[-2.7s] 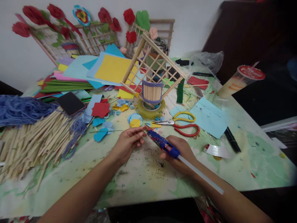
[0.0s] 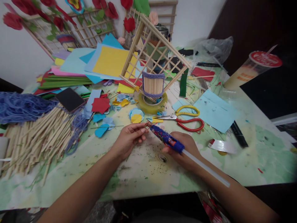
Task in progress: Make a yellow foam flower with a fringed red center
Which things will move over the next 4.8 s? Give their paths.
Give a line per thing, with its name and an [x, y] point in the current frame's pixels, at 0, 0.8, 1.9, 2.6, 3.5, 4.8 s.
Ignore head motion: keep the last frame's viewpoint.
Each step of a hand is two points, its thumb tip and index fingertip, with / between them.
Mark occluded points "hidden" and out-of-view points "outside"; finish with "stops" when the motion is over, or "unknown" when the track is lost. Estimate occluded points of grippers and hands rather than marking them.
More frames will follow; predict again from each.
blue hot glue gun: [167, 139] [168, 140] [230, 109] [235, 113] stops
red fringed foam piece on a thin stem: [149, 125] [148, 124] [146, 123] [149, 125] [139, 113] [148, 126]
left hand: [148, 130]/[149, 124] [147, 129]/[147, 124] [143, 129]/[143, 122] [148, 130]/[148, 124] [142, 120]/[138, 114] [147, 125]/[144, 118]
right hand: [163, 145]/[170, 147] [162, 148]/[171, 148] [225, 115]/[240, 114] [151, 127]/[150, 130] [145, 131]/[147, 133] [147, 132]/[149, 130]

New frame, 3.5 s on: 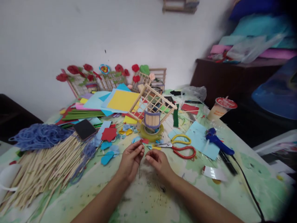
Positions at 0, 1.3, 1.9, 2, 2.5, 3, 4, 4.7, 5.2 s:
red fringed foam piece on a thin stem: [142, 142] [148, 153] [156, 151] [156, 151] [157, 152] [157, 152] [153, 153] stops
left hand: [144, 147]/[141, 142] [147, 152]/[145, 146] [154, 156]/[153, 150] [154, 157]/[153, 150] [154, 160]/[155, 152] [154, 157]/[154, 152] [151, 155]/[151, 153] stops
right hand: [146, 157]/[147, 159] [148, 158]/[149, 157] [156, 153]/[155, 153] [156, 153]/[155, 153] [154, 154]/[155, 155] [155, 154]/[154, 156] stops

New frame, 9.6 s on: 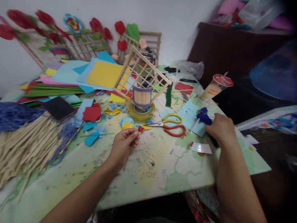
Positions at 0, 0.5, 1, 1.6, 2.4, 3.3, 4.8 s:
blue hot glue gun: [205, 118] [218, 111] [180, 125] [172, 128] [167, 144] [194, 97] [150, 138]
red fringed foam piece on a thin stem: [141, 129] [138, 127] [138, 127] [136, 126] [150, 144] [133, 124] [138, 127]
left hand: [140, 132]/[138, 131] [137, 129]/[136, 130] [137, 130]/[136, 130] [134, 128]/[133, 128] [145, 144]/[151, 145] [131, 128]/[130, 127] [137, 129]/[135, 130]
right hand: [207, 124]/[209, 118] [214, 121]/[221, 115] [173, 136]/[173, 131] [163, 134]/[166, 128] [156, 148]/[157, 149] [177, 102]/[181, 102] [149, 145]/[158, 147]

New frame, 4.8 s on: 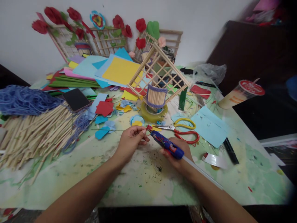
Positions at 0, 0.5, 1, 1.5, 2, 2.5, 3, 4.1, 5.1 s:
blue hot glue gun: [166, 144] [166, 144] [167, 144] [167, 144] [212, 123] [211, 131] stops
red fringed foam piece on a thin stem: [149, 128] [149, 128] [148, 126] [146, 125] [147, 126] [150, 127] [154, 132] [156, 135] [155, 134]
left hand: [148, 130]/[146, 131] [148, 130]/[146, 130] [147, 129]/[145, 130] [145, 127]/[143, 127] [146, 128]/[143, 128] [148, 130]/[146, 130] [152, 134]/[150, 134] [153, 138]/[152, 136] [152, 136]/[154, 133]
right hand: [160, 150]/[169, 154] [160, 149]/[170, 154] [161, 149]/[170, 154] [161, 148]/[170, 153] [203, 126]/[213, 131] [190, 122]/[193, 123] [156, 133]/[157, 136] [155, 136]/[157, 139] [155, 136]/[156, 139]

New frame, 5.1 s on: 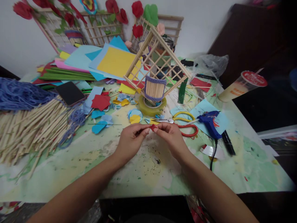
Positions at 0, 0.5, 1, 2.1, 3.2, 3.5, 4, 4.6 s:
left hand: [150, 130]/[152, 126] [151, 130]/[151, 130] [152, 131]/[151, 130] [152, 133]/[150, 133] [152, 134]/[150, 133] [153, 132]/[152, 132] [154, 130]/[151, 132] [157, 134]/[155, 135]

